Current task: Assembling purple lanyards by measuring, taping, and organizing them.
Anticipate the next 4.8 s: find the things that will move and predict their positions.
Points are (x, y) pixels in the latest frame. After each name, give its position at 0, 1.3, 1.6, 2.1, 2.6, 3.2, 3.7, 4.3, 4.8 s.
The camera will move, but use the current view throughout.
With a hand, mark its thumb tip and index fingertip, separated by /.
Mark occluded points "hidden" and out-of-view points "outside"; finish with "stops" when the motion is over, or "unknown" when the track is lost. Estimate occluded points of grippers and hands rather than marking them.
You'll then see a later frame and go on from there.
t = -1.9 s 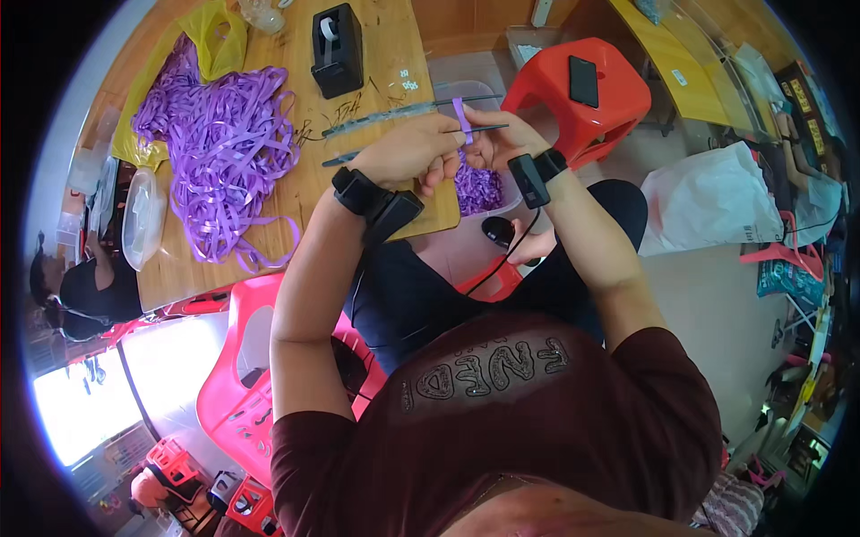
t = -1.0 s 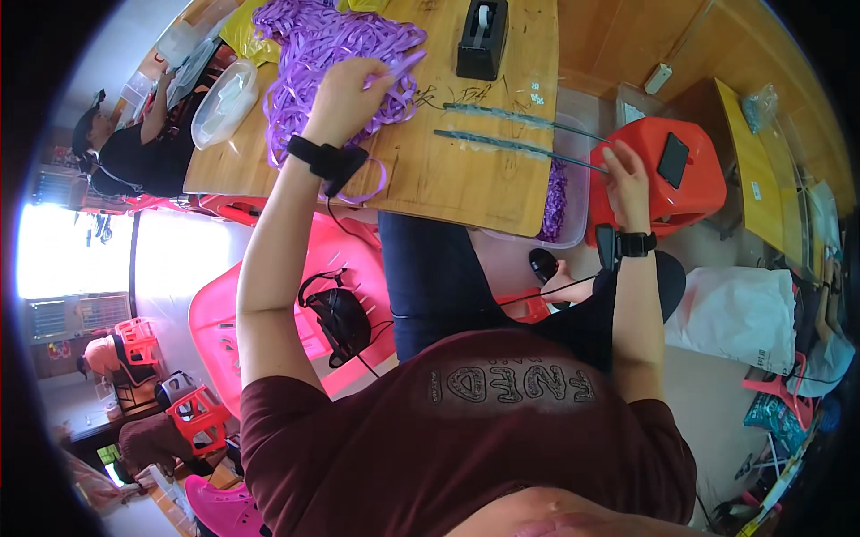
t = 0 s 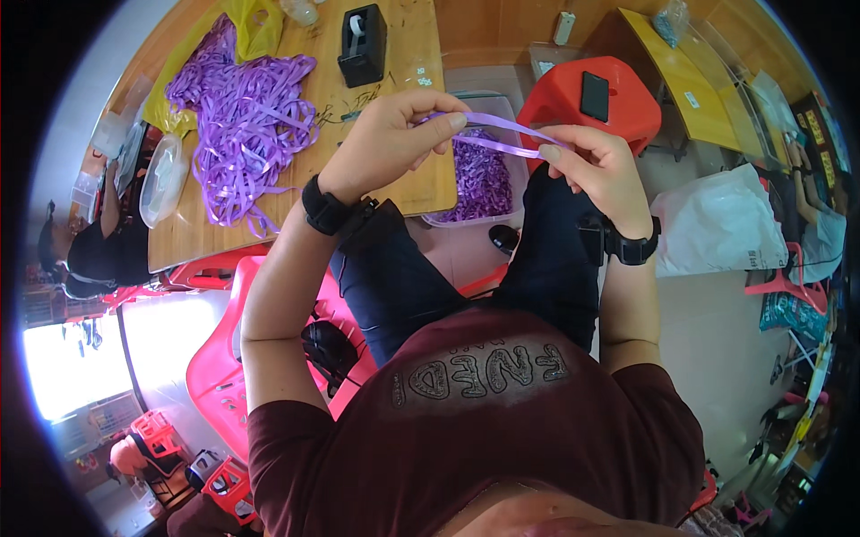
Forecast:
purple lanyard: (497, 134) (536, 130) (501, 102) (476, 116) (478, 157) (470, 166) stops
left hand: (460, 120)/(465, 123) (530, 160)/(535, 149) (519, 178)/(524, 161) (459, 114)/(475, 91) (460, 111)/(471, 90) (474, 228)/(468, 232) (467, 248)/(460, 242) (483, 241)/(474, 239) (471, 236)/(469, 232)
right hand: (547, 161)/(538, 141) (539, 122)/(529, 115) (509, 95)/(498, 85) (470, 115)/(461, 110) (476, 214)/(478, 222) (474, 245)/(470, 254) (477, 231)/(473, 237) (476, 241)/(474, 248) (470, 234)/(479, 240)

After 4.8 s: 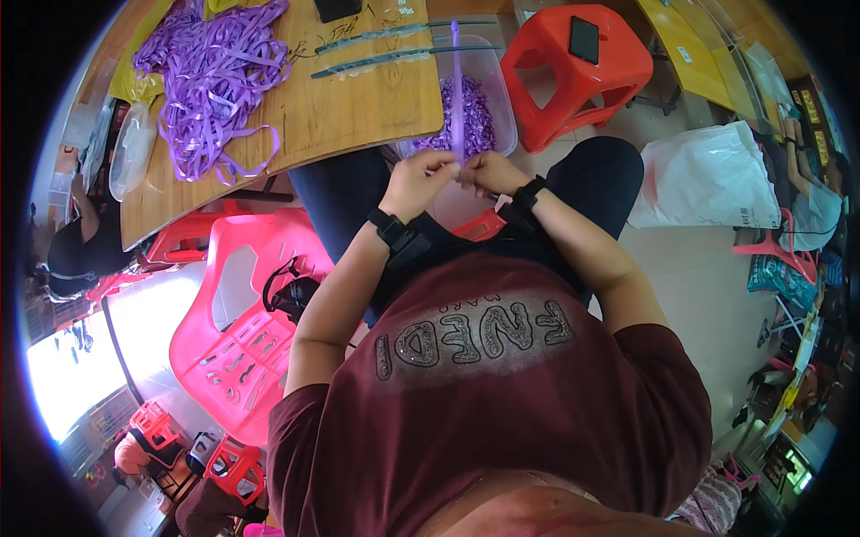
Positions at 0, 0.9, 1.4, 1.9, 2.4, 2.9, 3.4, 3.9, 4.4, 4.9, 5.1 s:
purple lanyard: (457, 101) (460, 106) (458, 112) (465, 108) (466, 110) (471, 109) (452, 9) (459, 53) (459, 52) (464, 88) (466, 78)
left hand: (456, 171)/(454, 167) (464, 165)/(455, 162) (469, 168)/(460, 165) (474, 179)/(468, 178) (476, 186)/(471, 183) (485, 228)/(491, 216) outside (455, 29)/(450, 24) (456, 28)/(454, 23) (448, 25)/(442, 25) (448, 24)/(443, 25)
right hand: (455, 172)/(464, 178) (462, 193)/(466, 197) (446, 75)/(445, 80) (456, 60)/(452, 67) (455, 60)/(451, 71) (480, 87)/(471, 76) outside (454, 56)/(458, 67) (444, 82)/(449, 86) (469, 169)/(460, 155) (481, 155)/(462, 131)

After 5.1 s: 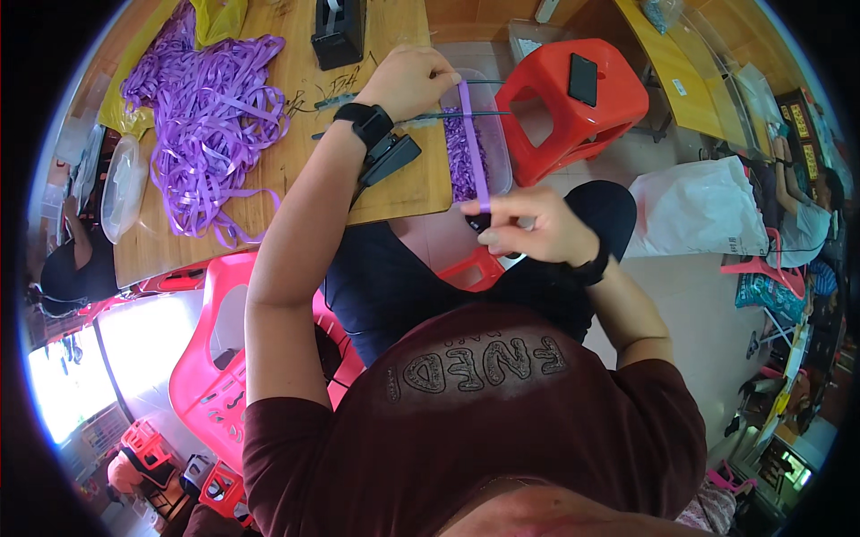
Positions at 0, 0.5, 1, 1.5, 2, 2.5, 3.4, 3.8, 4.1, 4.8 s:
purple lanyard: (473, 145) (465, 77) (464, 89) (465, 101) (463, 100) (460, 105) (466, 100) (468, 98) (468, 106) (470, 112)
piece of clear tape: hidden hidden hidden hidden hidden hidden (348, 41) (418, 51) (465, 91) hidden
left hand: (455, 79)/(448, 77) (443, 62)/(437, 65) (457, 78)/(457, 73) (458, 81)/(455, 77) (454, 105)/(445, 112) (468, 110)/(454, 132) (477, 122)/(472, 144) (478, 120)/(468, 141) (471, 120)/(459, 143) (468, 123)/(454, 139)
right hand: (488, 232)/(471, 208) (463, 49)/(452, 37) (461, 62)/(454, 58) (460, 119)/(447, 104) (466, 121)/(450, 132) (413, 42)/(408, 57) (343, 44)/(350, 55) (429, 55)/(437, 63) (475, 86)/(473, 90) (471, 95)/(469, 94)

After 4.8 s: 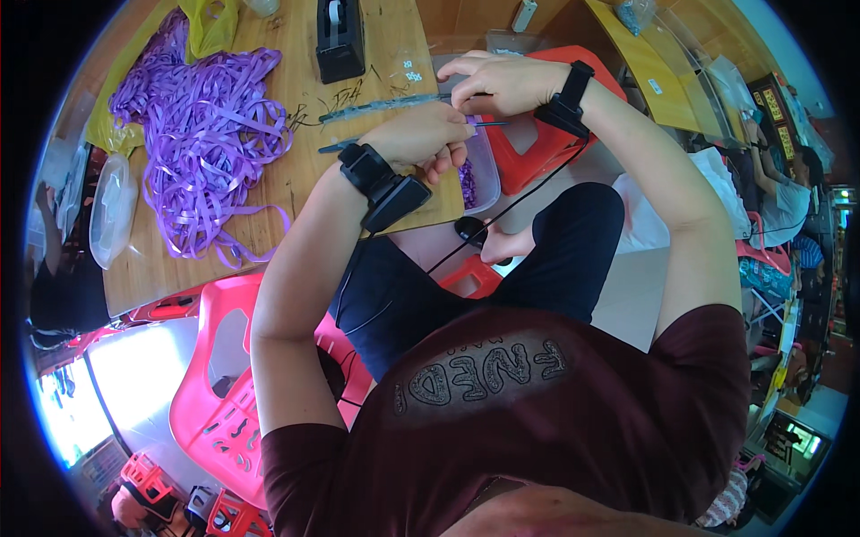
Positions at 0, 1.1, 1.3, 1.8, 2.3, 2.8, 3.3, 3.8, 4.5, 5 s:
purple lanyard: (470, 124) (464, 114) (466, 114) (468, 116) (500, 121) hidden hidden hidden hidden hidden
left hand: (470, 134)/(457, 151) (465, 133)/(461, 147) (467, 133)/(460, 147) (468, 133)/(460, 148) (462, 131)/(463, 133) (290, 131)/(271, 144) (403, 175)/(400, 166) (229, 114)/(224, 109) (420, 188)/(410, 193) (499, 149)/(489, 150)
right hand: (470, 107)/(467, 107) (463, 114)/(448, 118) (471, 107)/(451, 114) (467, 101)/(450, 113) (501, 101)/(486, 108) (487, 127)/(491, 101) (485, 147)/(481, 116) (418, 190)/(411, 185) (530, 134)/(520, 116) (501, 166)/(487, 123)

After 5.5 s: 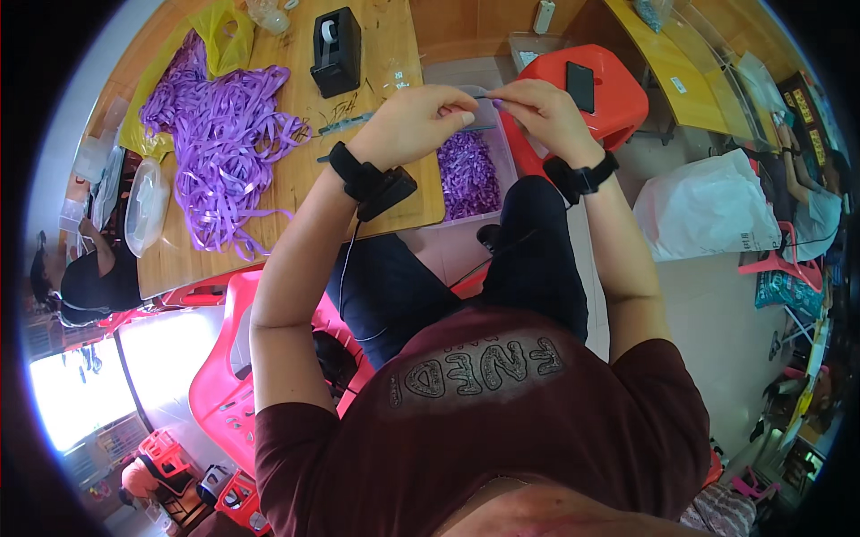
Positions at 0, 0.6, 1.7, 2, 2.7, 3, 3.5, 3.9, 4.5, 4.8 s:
purple lanyard: (492, 103) (461, 115) (466, 146) (463, 181) (469, 174) (470, 183) (469, 182) (466, 178) stops
left hand: (468, 118)/(469, 106) (444, 107)/(455, 90) (469, 204)/(479, 190) (466, 257)/(467, 250) (476, 266)/(475, 263) (474, 262)/(472, 258) (473, 225)/(469, 224) stops
right hand: (506, 106)/(495, 93) (451, 106)/(442, 102) (473, 243)/(472, 247) (474, 263)/(471, 264) (476, 248)/(479, 253) (478, 267)/(476, 269) (476, 266)/(478, 267) (461, 173)/(462, 167) (461, 135)/(457, 133) (462, 142)/(458, 133)

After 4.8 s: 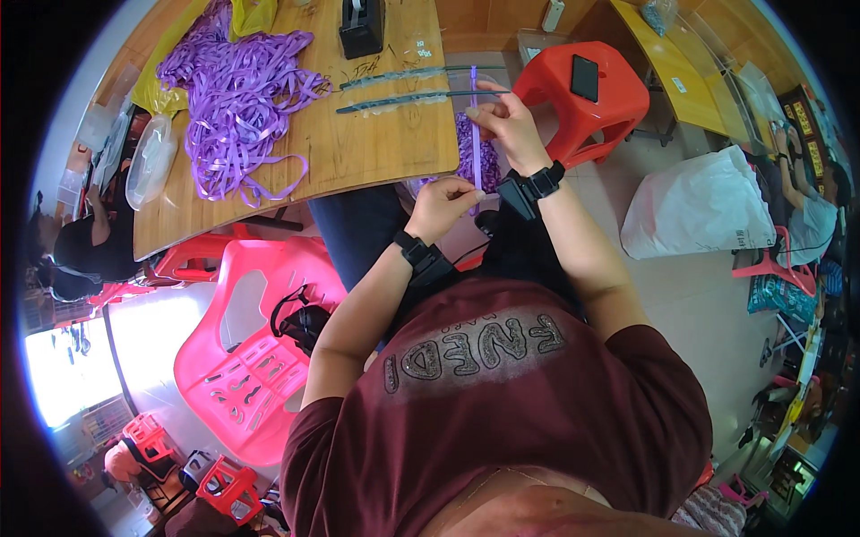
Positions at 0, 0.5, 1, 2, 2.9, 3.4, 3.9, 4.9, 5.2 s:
purple lanyard: (476, 141) (485, 164) (491, 163) (477, 94) (473, 123) (482, 129) (477, 60) (475, 77) (478, 88)
left hand: (479, 197)/(475, 196) (496, 241)/(488, 238) (496, 274)/(492, 252) (471, 70)/(467, 69) (469, 69)/(462, 66) (472, 69)/(464, 68) (454, 43)/(456, 51) (469, 63)/(468, 63) (471, 69)/(469, 66)
right hand: (474, 108)/(470, 102) (476, 110)/(472, 113) (498, 161)/(484, 153) (469, 86)/(472, 96) (467, 175)/(472, 180) (489, 202)/(473, 186) (472, 39)/(462, 24) (473, 56)/(467, 53) (486, 89)/(476, 75)

